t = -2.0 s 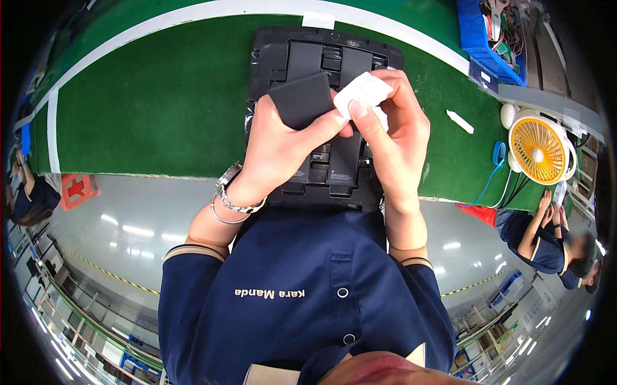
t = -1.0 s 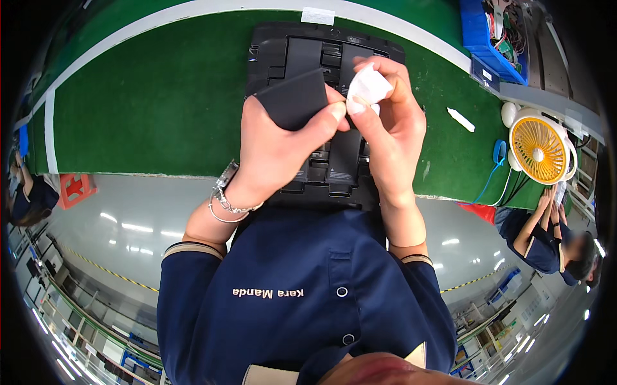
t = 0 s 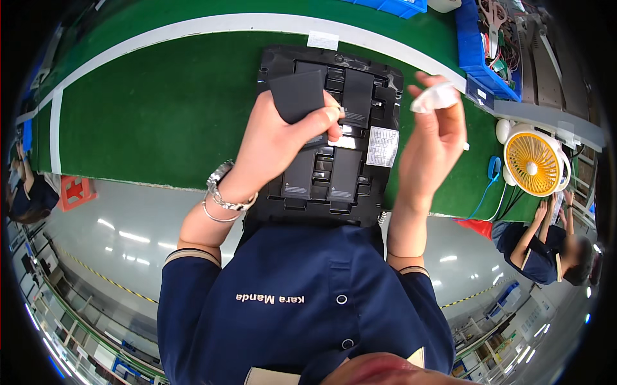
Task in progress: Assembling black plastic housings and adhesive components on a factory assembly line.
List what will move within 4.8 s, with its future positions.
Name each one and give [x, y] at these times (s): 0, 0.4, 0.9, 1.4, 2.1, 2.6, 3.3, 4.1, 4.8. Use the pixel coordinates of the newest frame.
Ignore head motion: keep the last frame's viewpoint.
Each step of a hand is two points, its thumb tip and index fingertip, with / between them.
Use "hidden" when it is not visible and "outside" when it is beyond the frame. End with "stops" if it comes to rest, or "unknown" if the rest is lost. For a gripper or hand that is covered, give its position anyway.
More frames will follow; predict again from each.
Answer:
flat black rectangular battery: [299, 100] [308, 91] [316, 73] stops
flat black rectangular battery: [358, 97] [358, 97] [340, 116] [326, 114] [317, 102] [319, 105] [308, 100] [319, 111] [331, 118]
small white wipe: [434, 97] [349, 65] [352, 179] [419, 121] [357, 175] [369, 122] [388, 165] [433, 59] [425, 60]
left hand: [334, 113]/[336, 118] [317, 80]/[302, 67] [335, 92]/[363, 99] [356, 129]/[365, 120] [347, 117]/[351, 118] [353, 124]/[354, 123] [343, 116]/[347, 113] [349, 130]/[350, 102] [356, 143]/[339, 98]
right hand: [403, 102]/[421, 83] [357, 126]/[362, 66] [350, 166]/[354, 143] [400, 129]/[409, 111] [359, 158]/[368, 171] [367, 124]/[383, 130] [371, 136]/[391, 150] [425, 62]/[436, 64] [360, 130]/[361, 130]

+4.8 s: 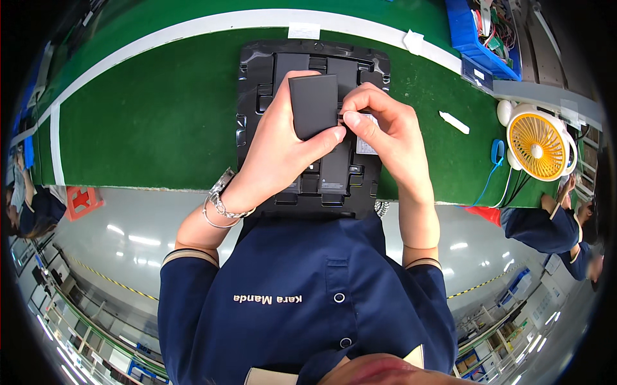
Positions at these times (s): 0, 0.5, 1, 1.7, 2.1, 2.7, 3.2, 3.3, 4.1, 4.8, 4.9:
flat black rectangular battery: [290, 65] [290, 65] [290, 65] [277, 76] [261, 96] [278, 87] [312, 98] [318, 102] [278, 73] [296, 83] [295, 85]
flat black rectangular battery: [314, 109] [315, 114] [360, 79] [351, 77] [345, 76] [345, 76] [345, 76] [345, 76] [345, 76] [345, 76] [342, 88]
left hand: [342, 132]/[322, 87] [339, 145]/[326, 100] [282, 123]/[264, 79] [259, 105]/[264, 100] [280, 94]/[289, 75] [313, 113]/[297, 77] [312, 119]/[298, 80] [308, 126]/[296, 85] [263, 67]/[254, 53] [281, 72]/[274, 44] [280, 73]/[272, 43]
right hand: [345, 119]/[347, 119] [347, 118]/[339, 118] [374, 64]/[369, 50] [301, 105]/[293, 75] [321, 116]/[318, 99] [321, 104]/[317, 108] [321, 113]/[319, 118] [322, 119]/[320, 127] [408, 136]/[407, 131] [407, 131]/[409, 124] [393, 123]/[400, 111]

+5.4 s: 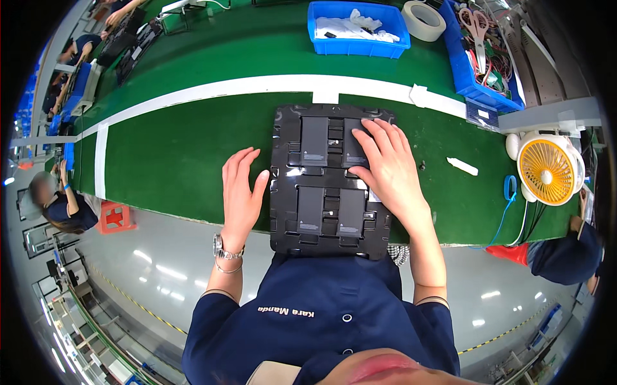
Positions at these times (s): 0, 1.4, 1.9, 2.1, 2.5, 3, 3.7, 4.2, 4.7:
black plastic tray: [332, 178] [346, 178] [413, 193] [466, 194] [552, 283] hidden hidden [598, 185] [591, 168]
flat black rectangular battery: [314, 141] [317, 129] [369, 117] [427, 122] [542, 216] [577, 261] [592, 183] [578, 171] hidden
flat black rectangular battery: [356, 142] [364, 136] [433, 143] [477, 153] [555, 241] [580, 273] [595, 191] [582, 177] hidden
left hand: [266, 172]/[257, 152] [279, 193]/[280, 174] [301, 195]/[305, 157] [349, 193]/[349, 155] [482, 269]/[478, 227] [544, 314]/[548, 280] [586, 222]/[581, 214] [560, 196]/[552, 191] [537, 230]/[526, 224]
right hand: [358, 169]/[360, 133] [402, 214]/[394, 192] [423, 238]/[416, 199] [458, 251]/[460, 213] [529, 329]/[524, 293] [539, 341]/[538, 326] [579, 242]/[578, 238] [584, 195]/[583, 193] [586, 165]/[583, 164]

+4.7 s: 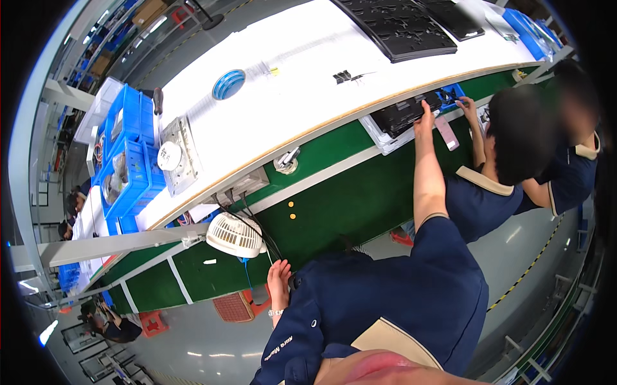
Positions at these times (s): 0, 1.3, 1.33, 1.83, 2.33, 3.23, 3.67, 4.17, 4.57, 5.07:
black plastic tray: [405, 110] [341, 136] [341, 136] [341, 136] [341, 136] hidden hidden hidden hidden hidden
left hand: [275, 266]/[279, 262] [253, 326]/[255, 322] [251, 326]/[253, 322] [248, 346]/[253, 348] [215, 271]/[217, 271] [206, 302]/[209, 302] [201, 310]/[204, 311] [194, 309]/[196, 310] [193, 309]/[195, 309] [168, 290]/[171, 290]
right hand: [420, 100]/[420, 100] [253, 270]/[252, 268] [249, 271]/[247, 268] [224, 283]/[220, 278] [229, 287]/[218, 279] [187, 340]/[184, 339] [174, 353]/[172, 353] [178, 353]/[179, 358] [193, 359]/[194, 359] [207, 262]/[207, 258]

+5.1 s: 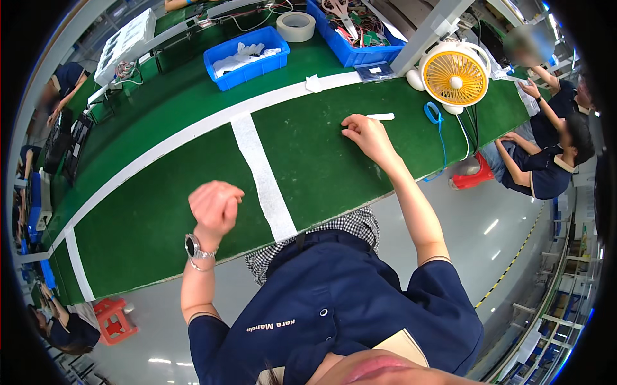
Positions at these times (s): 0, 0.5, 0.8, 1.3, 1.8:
left hand: [234, 192]/[238, 197] [214, 173]/[226, 177] [225, 177]/[235, 181] [222, 179]/[232, 184] [230, 177]/[240, 181]

